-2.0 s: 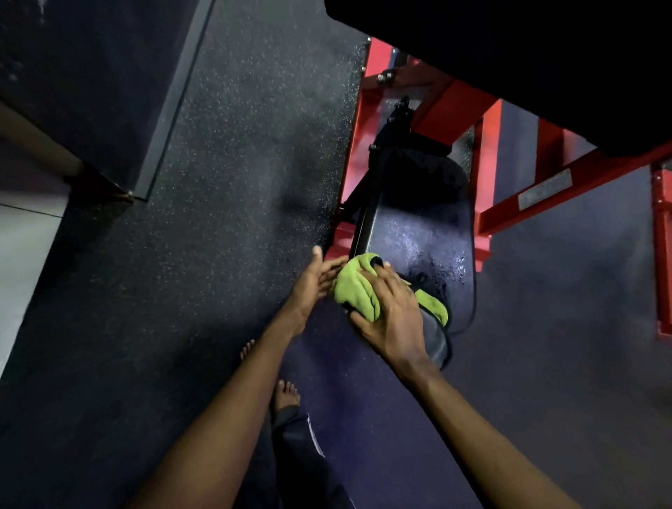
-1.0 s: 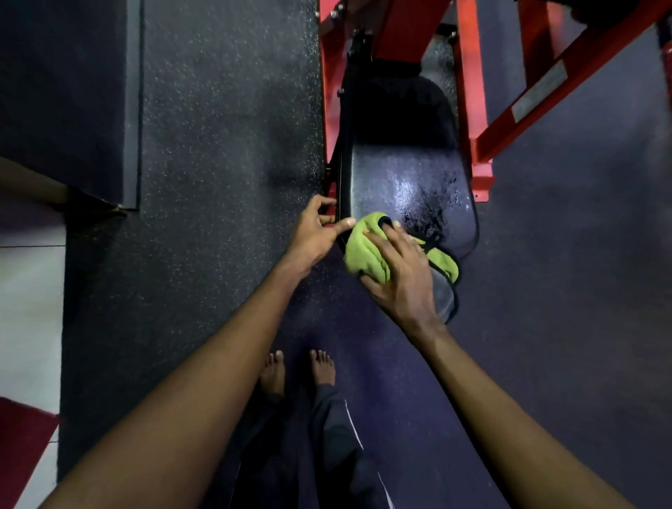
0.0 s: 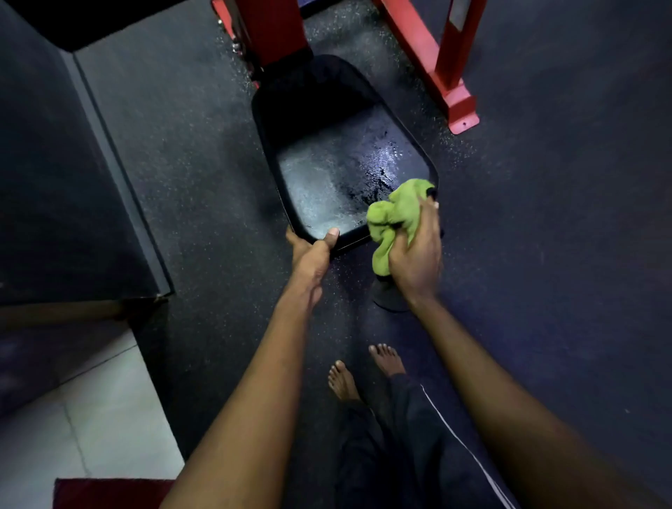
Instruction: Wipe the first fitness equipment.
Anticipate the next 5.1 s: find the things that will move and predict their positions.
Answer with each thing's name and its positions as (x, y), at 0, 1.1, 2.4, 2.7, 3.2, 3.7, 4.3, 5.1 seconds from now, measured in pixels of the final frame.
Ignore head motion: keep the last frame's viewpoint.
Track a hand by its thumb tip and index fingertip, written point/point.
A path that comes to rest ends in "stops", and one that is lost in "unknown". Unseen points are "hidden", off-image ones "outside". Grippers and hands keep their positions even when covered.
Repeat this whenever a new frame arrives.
green and grey cleaning cloth: (395, 222) (394, 193) (387, 164) (409, 182) (426, 175) (414, 165) (370, 123) (341, 106)
left hand: (345, 229)/(297, 226) (340, 211)/(283, 205) (338, 178)/(283, 173) (335, 165)/(277, 170) (333, 147)/(274, 162) (323, 147)/(275, 163) (325, 143)/(276, 162) (288, 143)/(256, 141)
right hand: (405, 230)/(423, 197) (390, 213)/(396, 177) (381, 133)/(393, 117) (409, 157)/(416, 137) (420, 142)/(425, 136) (410, 138)/(420, 127) (375, 121)/(378, 88) (336, 89)/(345, 69)

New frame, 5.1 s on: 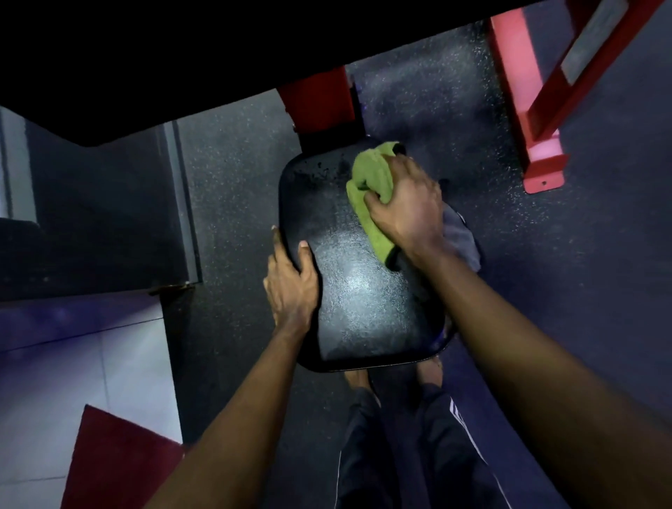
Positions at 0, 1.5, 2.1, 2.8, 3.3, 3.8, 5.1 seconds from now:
green and grey cleaning cloth: (371, 210) (338, 182) (393, 216) (447, 327) (424, 369) (331, 388) (294, 362)
left hand: (302, 243)/(272, 227) (299, 246)/(278, 232) (304, 243)/(282, 215) (288, 274)/(296, 271) (289, 329)/(304, 321) (290, 327)/(302, 322) (247, 349)/(297, 339)
right hand: (367, 195)/(387, 166) (255, 215)/(266, 195) (385, 184)/(403, 169) (449, 290)/(448, 276) (441, 350)/(460, 339) (333, 401)/(338, 363) (291, 367)/(274, 335)

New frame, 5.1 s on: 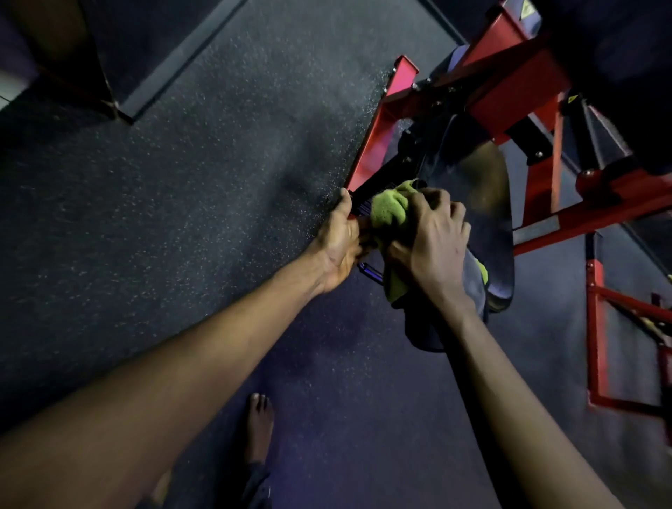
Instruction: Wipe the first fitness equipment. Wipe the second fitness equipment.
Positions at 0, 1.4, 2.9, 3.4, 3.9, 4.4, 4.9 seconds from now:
green and grey cleaning cloth: (397, 236) (403, 218) (494, 311) (491, 311) (549, 331) outside hidden
left hand: (346, 191)/(397, 224) (365, 220)/(386, 222) (442, 233)/(402, 195) (444, 234)/(405, 197) (472, 230)/(443, 197) outside unknown
right hand: (390, 239)/(409, 196) (399, 218)/(413, 186) (516, 289)/(521, 283) (515, 289)/(512, 284) (589, 299)/(576, 299) outside unknown

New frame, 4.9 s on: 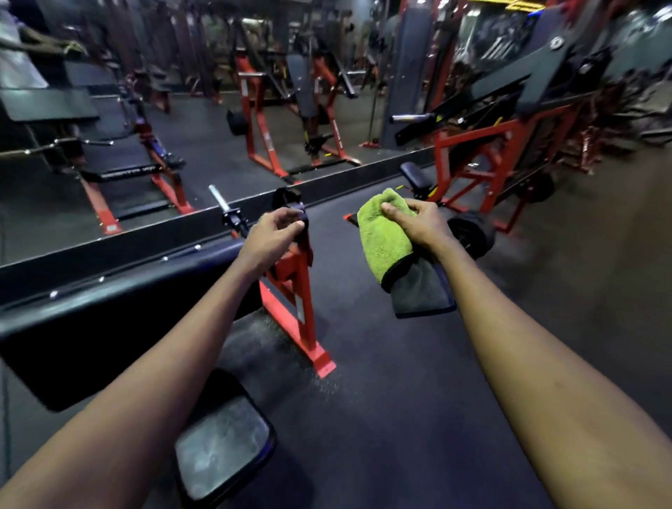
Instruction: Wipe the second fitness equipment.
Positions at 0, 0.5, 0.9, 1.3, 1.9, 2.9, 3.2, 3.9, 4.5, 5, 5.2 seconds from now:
green and grey cleaning cloth: (395, 252) (457, 182) (455, 149) (425, 126) (402, 115) (382, 96) (386, 92) (398, 97) (416, 107) (419, 123) (419, 130)
left hand: (304, 228)/(306, 222) (368, 152)/(367, 145) (383, 129)/(380, 126) (373, 112)/(372, 112) (366, 103)/(367, 101) (354, 89)/(356, 88) (360, 87)/(362, 85) (381, 93)/(383, 92) (402, 105)/(405, 105) (415, 120)/(417, 122) (417, 130)/(419, 131)
right hand: (381, 205)/(389, 208) (449, 135)/(456, 134) (448, 111)/(455, 109) (418, 96)/(425, 96) (398, 92)/(401, 93) (380, 80)/(385, 81) (385, 78)/(390, 79) (401, 85)/(406, 87) (420, 97)/(426, 100) (426, 115)/(431, 120) (427, 124)/(430, 129)

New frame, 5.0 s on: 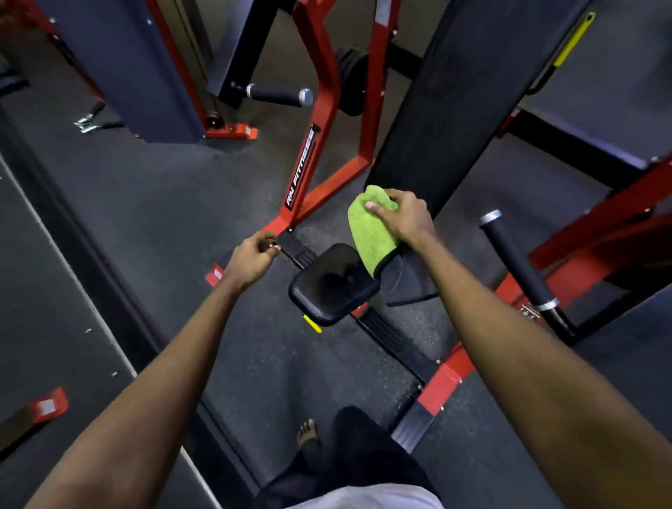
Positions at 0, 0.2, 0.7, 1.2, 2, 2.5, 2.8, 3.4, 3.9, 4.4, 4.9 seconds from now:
green and grey cleaning cloth: (379, 244) (367, 250) (340, 286) (320, 296) (297, 289) (297, 297) (296, 297) (306, 279) (304, 288) (301, 272) (307, 276)
left hand: (277, 249)/(278, 238) (284, 250)/(286, 243) (292, 269)/(291, 265) (286, 291)/(291, 281) (280, 285)/(291, 285) (267, 275)/(290, 282) (269, 277)/(291, 283) (292, 292)/(290, 284) stops
right hand: (365, 201)/(380, 191) (357, 213)/(370, 209) (332, 262)/(341, 261) (315, 292)/(328, 280) (296, 294)/(294, 280) (296, 310)/(294, 294) (295, 308)/(292, 292) (288, 274)/(298, 266) (289, 283)/(293, 273) (291, 275)/(297, 263) (295, 270)/(299, 262)

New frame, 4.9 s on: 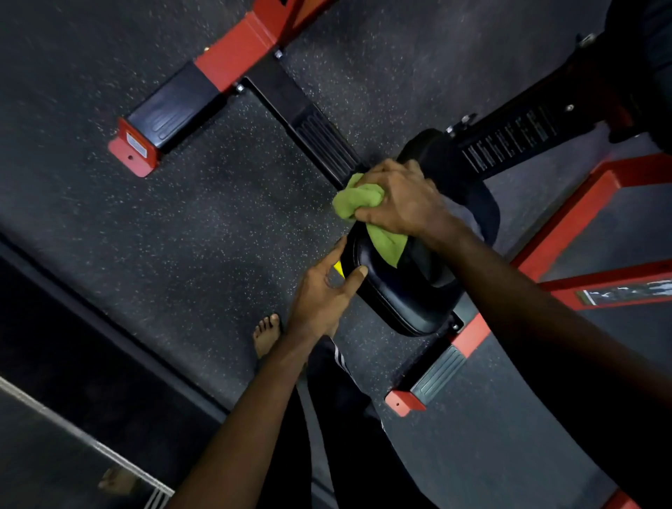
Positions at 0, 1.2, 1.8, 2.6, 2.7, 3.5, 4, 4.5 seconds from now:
green and grey cleaning cloth: (380, 222) (395, 199) (400, 183) (409, 176) (408, 166) (438, 169) (431, 163) (445, 173)
left hand: (366, 270)/(350, 237) (375, 231)/(369, 209) (377, 207)/(375, 191) (394, 198)/(385, 181) (393, 199)/(385, 182) (402, 184)/(394, 175) (416, 172)/(391, 164) (417, 172)/(394, 166)
right hand: (354, 208)/(356, 180) (377, 192)/(382, 166) (380, 167)/(390, 143) (390, 165)/(402, 139) (390, 154)/(403, 129) (435, 151)/(447, 139) (414, 127)/(432, 116) (437, 141)/(453, 139)

